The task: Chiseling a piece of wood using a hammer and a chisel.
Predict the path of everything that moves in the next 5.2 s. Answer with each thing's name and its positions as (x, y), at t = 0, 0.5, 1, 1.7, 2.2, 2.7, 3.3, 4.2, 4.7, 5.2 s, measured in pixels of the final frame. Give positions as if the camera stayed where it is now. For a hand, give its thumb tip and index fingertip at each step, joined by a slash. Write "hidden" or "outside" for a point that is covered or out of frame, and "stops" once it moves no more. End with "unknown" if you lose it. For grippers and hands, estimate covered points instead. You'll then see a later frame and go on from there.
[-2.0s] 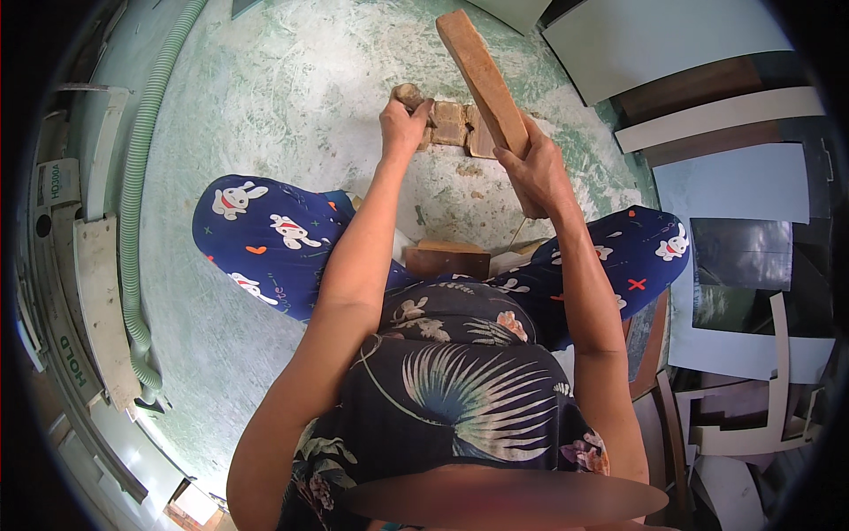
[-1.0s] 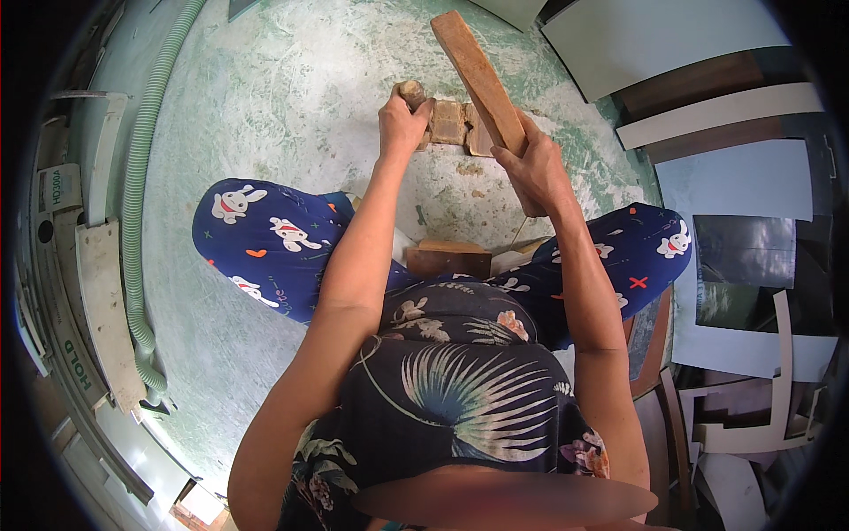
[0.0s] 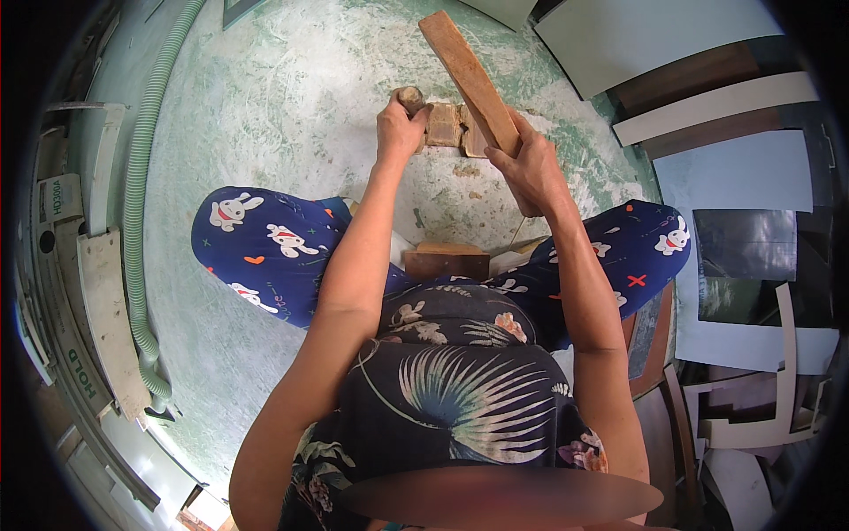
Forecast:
long wooden bar mallet: (486, 102) (481, 93) (470, 117) (498, 140) (496, 125) (501, 107) (497, 56) (499, 142) (503, 122) (518, 134)
wooden-handled chisel: (413, 108) (416, 109) (419, 109) (403, 99) (411, 101) (409, 97) (413, 91) (359, 99) (346, 195) (342, 186)
left hand: (428, 107)/(412, 98) (435, 110)/(420, 99) (436, 110)/(424, 97) (425, 99)/(410, 94) (433, 101)/(416, 92) (429, 99)/(411, 88) (439, 96)/(424, 86) (380, 99)/(364, 89) (382, 189)/(378, 183) (411, 147)/(397, 129)
right hand: (491, 151)/(509, 111) (491, 154)/(503, 111) (486, 169)/(499, 124) (497, 172)/(513, 143) (496, 163)/(513, 133) (501, 150)/(519, 116) (496, 142)/(514, 89) (496, 163)/(512, 135) (501, 148)/(515, 124) (514, 156)/(528, 136)

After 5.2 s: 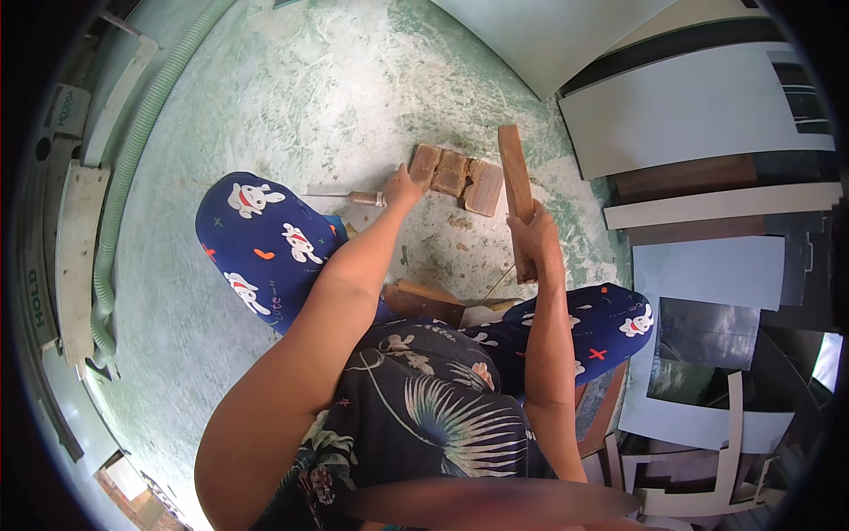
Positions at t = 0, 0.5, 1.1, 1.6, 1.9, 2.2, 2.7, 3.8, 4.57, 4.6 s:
long wooden bar mallet: (520, 200) (524, 220) (534, 193) (532, 191) (509, 201) (497, 209) (498, 223) stops
wooden-handled chisel: (346, 196) (346, 196) (346, 196) (346, 196) (346, 196) (346, 196) (346, 196) (402, 179) (430, 141) (429, 140)
notched wooden block: (455, 175) (475, 158) (470, 116) (452, 163) (441, 164) (438, 162) (444, 166) (444, 174) stops
left hand: (413, 184)/(405, 163) (462, 150)/(449, 138) (445, 148)/(443, 133) (425, 159)/(418, 152) (414, 170)/(397, 152) (410, 181)/(398, 156) (411, 189)/(405, 164) (396, 183)/(394, 170) (410, 121)/(396, 116) (410, 120)/(394, 115)
right hand: (511, 221)/(528, 204) (514, 227)/(530, 221) (524, 209)/(543, 195) (520, 207)/(538, 192) (502, 217)/(519, 203) (491, 224)/(505, 213) (491, 237)/(507, 230) (485, 234)/(492, 228) stops

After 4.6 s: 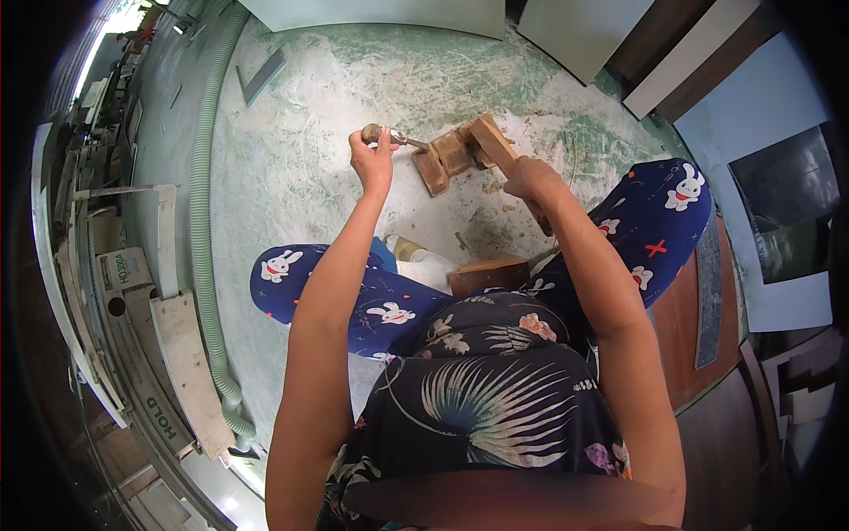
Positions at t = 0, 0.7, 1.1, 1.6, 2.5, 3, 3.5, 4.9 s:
long wooden bar mallet: (515, 169) (513, 168) (511, 162) (372, 97) (415, 112) (439, 101) (422, 130) (386, 98)
left hand: (387, 130)/(374, 134) (396, 135)/(382, 133) (401, 137)/(386, 134) (402, 133)/(394, 128) (406, 129)/(393, 124) (411, 128)/(398, 123) (420, 129)/(406, 121) (411, 130)/(400, 123)
right hand: (512, 186)/(521, 177) (511, 183)/(520, 175) (512, 180)/(520, 163) (409, 139)/(386, 81) (441, 149)/(435, 106) (465, 148)/(468, 105) (448, 167)/(439, 123) (423, 150)/(414, 99)

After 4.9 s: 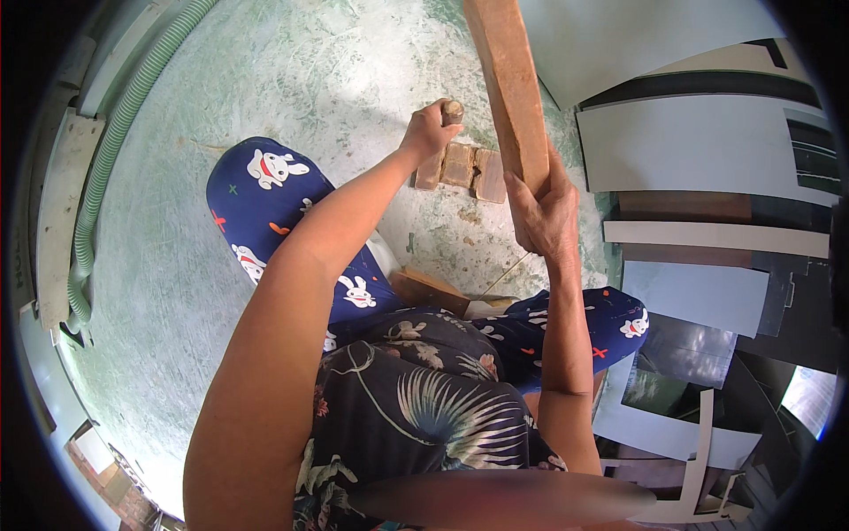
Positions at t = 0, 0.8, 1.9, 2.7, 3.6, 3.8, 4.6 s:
long wooden bar mallet: (519, 109) (531, 160) (542, 138) (501, 137) (535, 154) (541, 128) (531, 144)
wooden-handled chisel: (451, 119) (434, 115) (451, 123) (438, 118) (445, 121) (458, 123) (447, 124)
left hand: (460, 126)/(452, 111) (445, 117)/(432, 112) (461, 129)/(449, 109) (451, 121)/(439, 107) (457, 127)/(444, 116) (466, 131)/(456, 114) (459, 128)/(448, 111)
right hand: (510, 177)/(534, 131) (524, 205)/(542, 177) (525, 199)/(551, 164) (503, 185)/(521, 148) (528, 200)/(547, 170) (526, 197)/(554, 158) (520, 195)/(543, 162)

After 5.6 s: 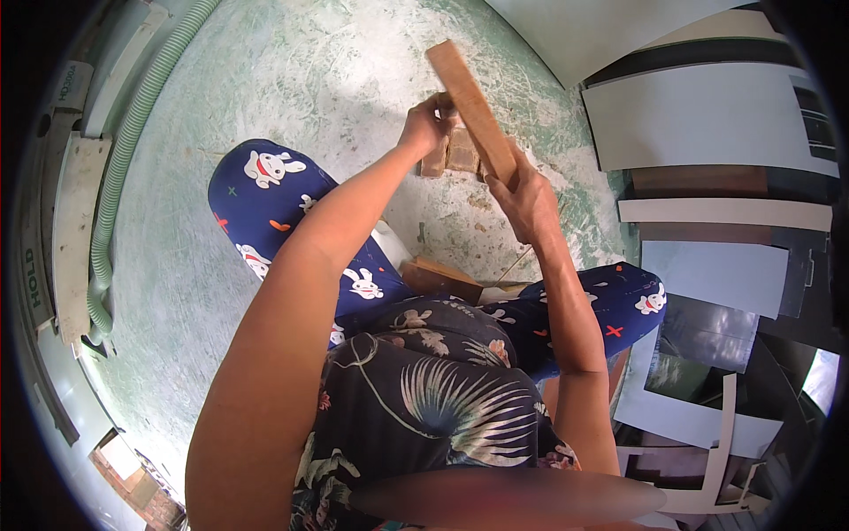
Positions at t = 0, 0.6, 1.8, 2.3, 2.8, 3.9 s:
long wooden bar mallet: (487, 137) (528, 130) (522, 125) (521, 121) (511, 110) (506, 185)
wooden-handled chisel: (446, 112) (436, 109) (434, 109) (439, 107) (450, 110) (415, 81)
left hand: (452, 116)/(445, 107) (445, 114)/(434, 108) (445, 111)/(432, 107) (450, 109)/(439, 101) (464, 117)/(452, 106) (390, 102)/(406, 94)
right hand: (492, 182)/(509, 146) (521, 176)/(543, 146) (518, 173)/(539, 139) (515, 173)/(536, 135) (507, 174)/(532, 132) (502, 206)/(518, 183)

